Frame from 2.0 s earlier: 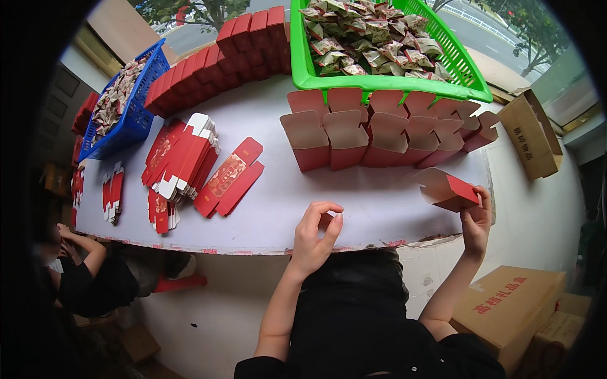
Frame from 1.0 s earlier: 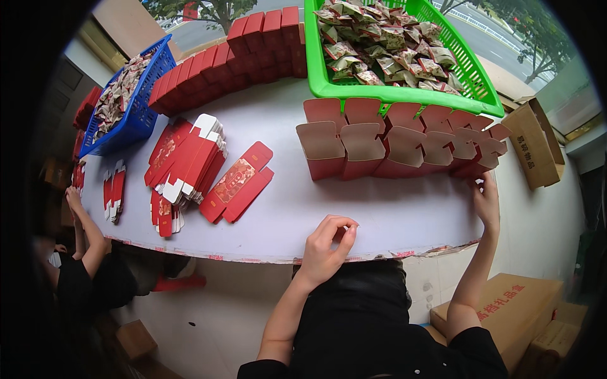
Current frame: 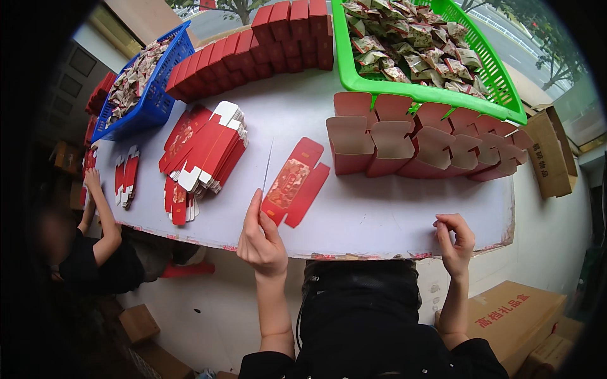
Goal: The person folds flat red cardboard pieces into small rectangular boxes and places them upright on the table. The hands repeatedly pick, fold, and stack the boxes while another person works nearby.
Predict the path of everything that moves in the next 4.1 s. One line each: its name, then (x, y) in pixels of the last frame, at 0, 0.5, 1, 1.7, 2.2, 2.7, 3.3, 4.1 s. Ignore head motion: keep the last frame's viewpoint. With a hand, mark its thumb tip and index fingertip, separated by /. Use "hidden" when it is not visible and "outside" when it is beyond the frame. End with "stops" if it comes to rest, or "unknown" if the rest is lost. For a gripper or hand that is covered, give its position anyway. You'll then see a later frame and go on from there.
red cardboard box: (267, 180) (375, 249) (414, 232) (408, 247) (408, 239) (395, 235) (395, 246) (392, 247)
left hand: (262, 208)/(250, 200) (368, 274)/(369, 248) (395, 268)/(425, 218) (393, 276)/(417, 225) (393, 255)/(394, 198) (387, 241)/(389, 211) (391, 254)/(399, 197) (393, 256)/(402, 212)
right hand: (440, 224)/(438, 217) (366, 275)/(376, 245) (389, 256)/(424, 222) (404, 266)/(433, 246) (408, 256)/(437, 215) (407, 229)/(410, 205) (421, 230)/(416, 213) (416, 227)/(417, 220)

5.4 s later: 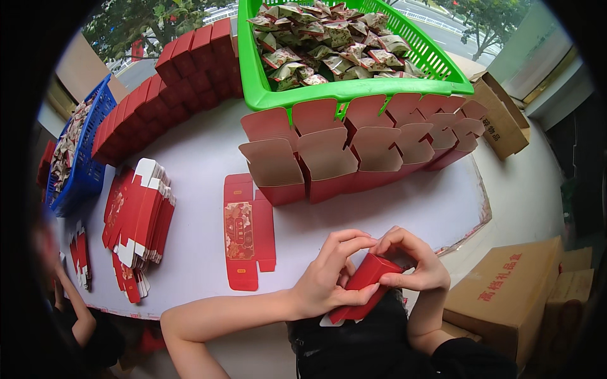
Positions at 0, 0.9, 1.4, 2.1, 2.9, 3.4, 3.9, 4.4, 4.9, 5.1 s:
red cardboard box: (367, 284) (477, 151) stops
red cardboard box: (248, 230) (248, 230) (248, 230) (240, 257) (369, 254) (369, 275) (364, 275) (362, 281) (352, 277) (358, 261)
left hand: (368, 287)/(371, 245) (362, 271)/(370, 266) (299, 236)/(265, 235) (247, 291)/(235, 276) (355, 289)/(356, 235) (366, 303)/(374, 240) (374, 307)/(380, 253) (377, 302)/(350, 266) (363, 283)/(335, 246) (370, 285)/(345, 229)
right hand: (382, 282)/(376, 250) (469, 173)/(472, 157) (473, 187)/(480, 166) (474, 190)/(481, 174) (366, 267)/(377, 232) (360, 286)/(376, 259) (359, 285)/(372, 260) (372, 293)/(382, 267) (363, 291)/(362, 247) (367, 277)/(387, 218)

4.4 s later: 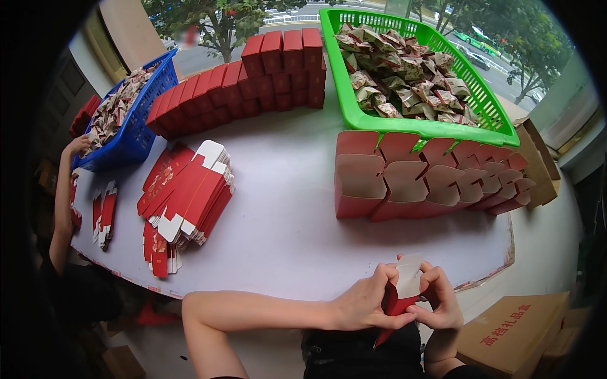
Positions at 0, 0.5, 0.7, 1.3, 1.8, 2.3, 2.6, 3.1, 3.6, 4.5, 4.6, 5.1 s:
red cardboard box: (400, 298) (393, 292) (402, 279) (403, 290) (402, 296) (398, 297) (407, 296) (402, 299) (440, 295) (356, 225) (360, 230) (360, 230)
left hand: (409, 319)/(392, 282) (401, 299)/(387, 262) (406, 303)/(399, 248) (402, 304)/(406, 269) (401, 309)/(410, 268) (399, 306)/(406, 258) (400, 314)/(415, 265) (399, 311)/(412, 281) (391, 270)/(398, 265) (393, 323)/(388, 316) (392, 323)/(388, 318) (156, 182)/(144, 168)
right hand: (406, 310)/(420, 288) (398, 308)/(406, 267) (405, 295)/(430, 245) (415, 289)/(415, 266) (430, 277)/(430, 254) (415, 288)/(414, 273) (420, 284)/(425, 274) (416, 293)/(414, 282) (437, 299)/(447, 271) (371, 257)/(382, 237) stops

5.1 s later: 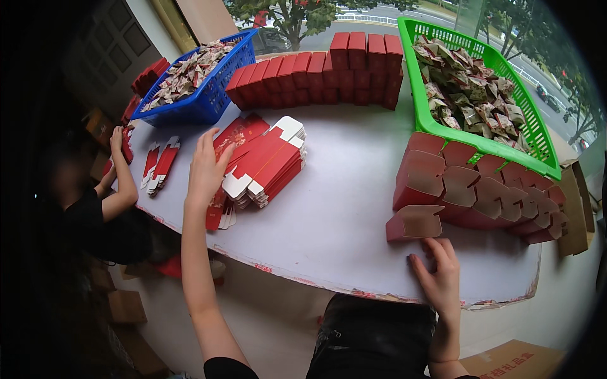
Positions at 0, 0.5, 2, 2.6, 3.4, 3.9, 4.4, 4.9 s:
red cardboard box: hidden hidden (310, 203) (300, 277) (411, 322) (420, 323) (423, 322) (415, 321)
bunch of flat red box blanks: (237, 139) (234, 141) (312, 200) (315, 208) stops
left hand: (227, 144)/(216, 130) (234, 172)/(227, 152) (329, 218)/(315, 191) (288, 281)/(286, 268) (403, 328)/(389, 298) (398, 331)/(412, 306) (406, 345)/(414, 297) (398, 325)/(385, 293)
right hand: (415, 258)/(425, 238) (413, 260)/(422, 241) (416, 260)/(423, 243) (414, 285)/(424, 266) (425, 312)/(434, 296) (412, 326)/(420, 310) (401, 341)/(419, 317) (406, 331)/(428, 297)

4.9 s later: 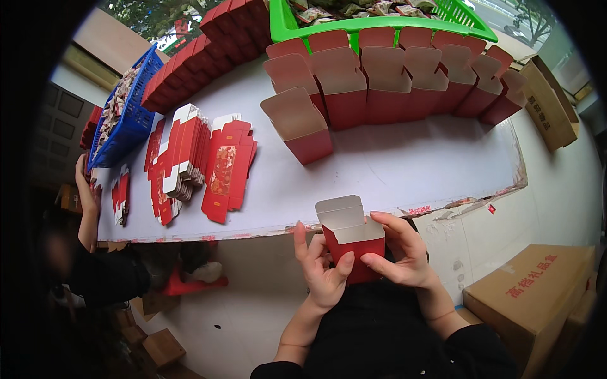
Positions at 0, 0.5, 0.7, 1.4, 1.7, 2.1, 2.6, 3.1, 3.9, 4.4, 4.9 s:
red cardboard box: (353, 243) (364, 254) (367, 259) (367, 261) (366, 259) (388, 261) (349, 114) (340, 121) stops
red cardboard box: (229, 170) (229, 170) (229, 170) (229, 170) (229, 170) (229, 170) (228, 165) (227, 193) (337, 251) (339, 241) (341, 235)
left hand: (350, 255)/(321, 221) (355, 256)/(336, 234) (361, 261)/(319, 228) (366, 275)/(332, 243) (365, 269)/(354, 256) (269, 264)/(271, 236) (243, 195)/(226, 184) (233, 210)/(205, 199) (318, 269)/(279, 244) (347, 259)/(327, 239) (329, 259)/(314, 216)
right hand: (363, 260)/(370, 211) (369, 251)/(372, 235) (372, 255)/(380, 233) (368, 255)/(366, 244) (370, 272)/(371, 255) (410, 239)/(407, 220) (373, 154)/(379, 126) (375, 180)/(396, 142) (352, 270)/(349, 249) (359, 267)/(357, 242) (351, 256)/(351, 229)

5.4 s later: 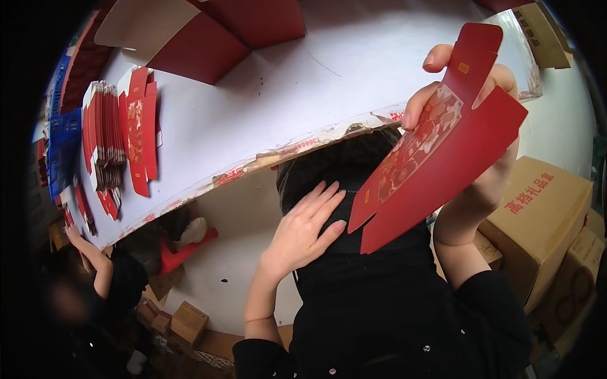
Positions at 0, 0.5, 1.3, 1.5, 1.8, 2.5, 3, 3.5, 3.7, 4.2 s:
red cardboard box: (436, 147) (434, 140) (415, 153) (357, 182) (326, 199) (318, 195) (339, 198) (329, 210) (326, 216) (317, 194)
left hand: (341, 220)/(339, 186) (348, 231)/(342, 195) (328, 213)/(314, 178) (311, 229)/(290, 170) (360, 270)/(314, 157) (348, 245)/(282, 207) (344, 216)/(261, 178) (336, 207)/(316, 178) (342, 215)/(315, 175) (347, 195)/(324, 164)
right hand: (444, 149)/(458, 72) (430, 155)/(459, 79) (401, 166)/(425, 112) (361, 219)/(370, 182) (352, 241)/(347, 210) (341, 228)/(340, 176) (372, 207)/(387, 128) (350, 208)/(338, 181) (352, 197)/(335, 170) (365, 194)/(346, 168)

